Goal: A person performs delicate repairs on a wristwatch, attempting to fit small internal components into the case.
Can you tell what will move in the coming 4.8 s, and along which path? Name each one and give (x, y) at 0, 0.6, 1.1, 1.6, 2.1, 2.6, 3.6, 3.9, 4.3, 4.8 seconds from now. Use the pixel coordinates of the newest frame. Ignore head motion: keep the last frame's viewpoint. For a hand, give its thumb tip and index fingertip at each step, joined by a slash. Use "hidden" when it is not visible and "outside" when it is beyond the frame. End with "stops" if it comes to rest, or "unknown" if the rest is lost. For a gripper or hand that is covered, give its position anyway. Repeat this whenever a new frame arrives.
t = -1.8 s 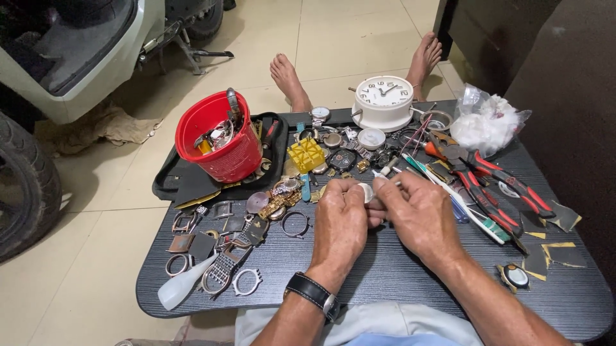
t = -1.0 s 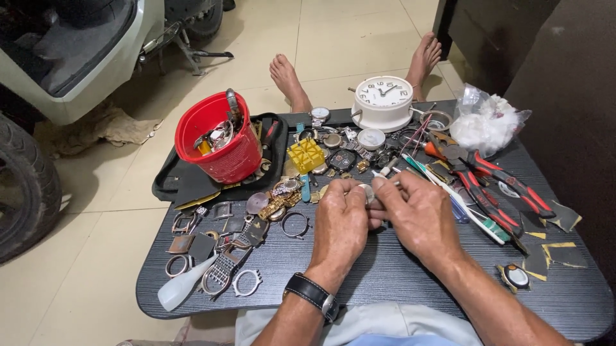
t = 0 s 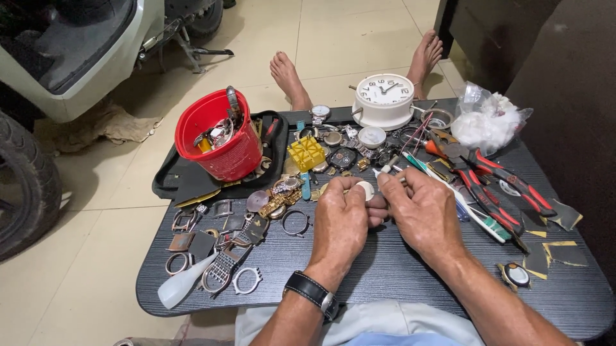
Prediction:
left hand: (356, 189)/(364, 185) (354, 188)/(361, 182) (352, 187)/(361, 184) (352, 187)/(361, 184) (352, 187)/(360, 185) (351, 186)/(361, 184) (358, 190)/(363, 182) (361, 191)/(368, 185) (365, 193)/(370, 187) (368, 193)/(373, 190)
right hand: (381, 179)/(382, 195) (380, 182)/(382, 201) (377, 178)/(377, 195) (377, 179)/(379, 196) (372, 183)/(374, 200) (377, 182)/(377, 199) (386, 173)/(386, 184) stops

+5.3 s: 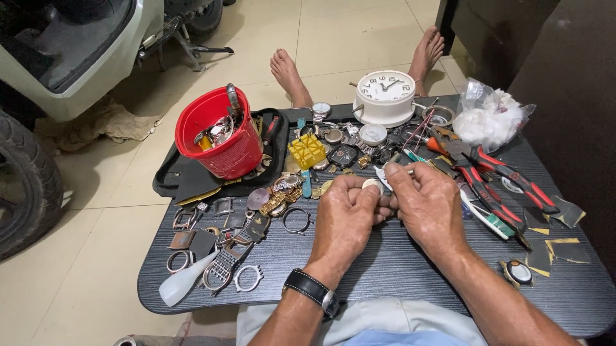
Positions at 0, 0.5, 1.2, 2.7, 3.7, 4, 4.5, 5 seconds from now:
left hand: (371, 190)/(370, 185) (375, 192)/(372, 190) (380, 200)/(382, 197) (378, 204)/(384, 187) (378, 203)/(378, 183) (378, 204)/(376, 182) (378, 204)/(378, 183) (376, 198)/(376, 183)
right hand: (390, 166)/(389, 179) (389, 169)/(387, 181) (382, 175)/(385, 193) (383, 180)/(385, 192) (384, 175)/(387, 188) (385, 178)/(389, 190) (386, 177)/(391, 190) (391, 169)/(391, 183)

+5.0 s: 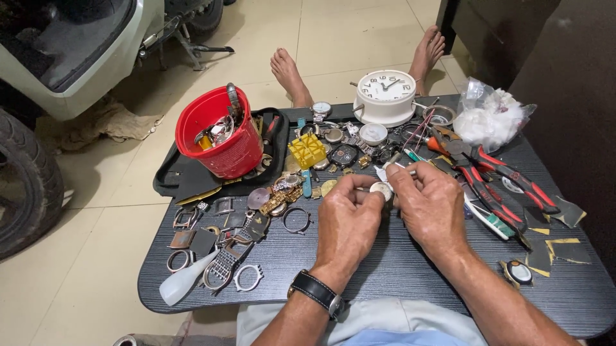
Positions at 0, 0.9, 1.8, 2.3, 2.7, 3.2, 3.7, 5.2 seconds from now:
small round white watch dial: (381, 190) (369, 187) stops
left hand: (376, 198)/(376, 183) (356, 189)/(365, 176) stops
right hand: (392, 169)/(392, 183) (391, 177)/(389, 186) (386, 184)/(387, 194) (386, 181)/(386, 193) (386, 181)/(386, 192) (386, 180)/(385, 192) (388, 172)/(390, 184) (388, 181)/(387, 191)

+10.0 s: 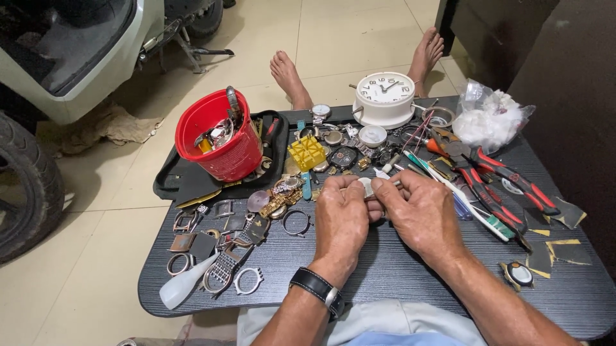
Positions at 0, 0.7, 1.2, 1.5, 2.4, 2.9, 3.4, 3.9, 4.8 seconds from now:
left hand: (353, 185)/(356, 181) (360, 189)/(359, 179) (359, 191)/(362, 177) (359, 189)/(360, 178) (365, 190)/(361, 180) (361, 189)/(367, 187) (362, 189)/(368, 188) (364, 191)/(370, 190) (358, 188)/(363, 186)
right hand: (378, 185)/(381, 196) (387, 175)/(387, 184) (388, 178)/(390, 187) (386, 183)/(386, 192) (384, 175)/(381, 183) (393, 176)/(391, 182) (393, 178)/(390, 183) (392, 180)/(390, 184) (387, 185)/(385, 191)

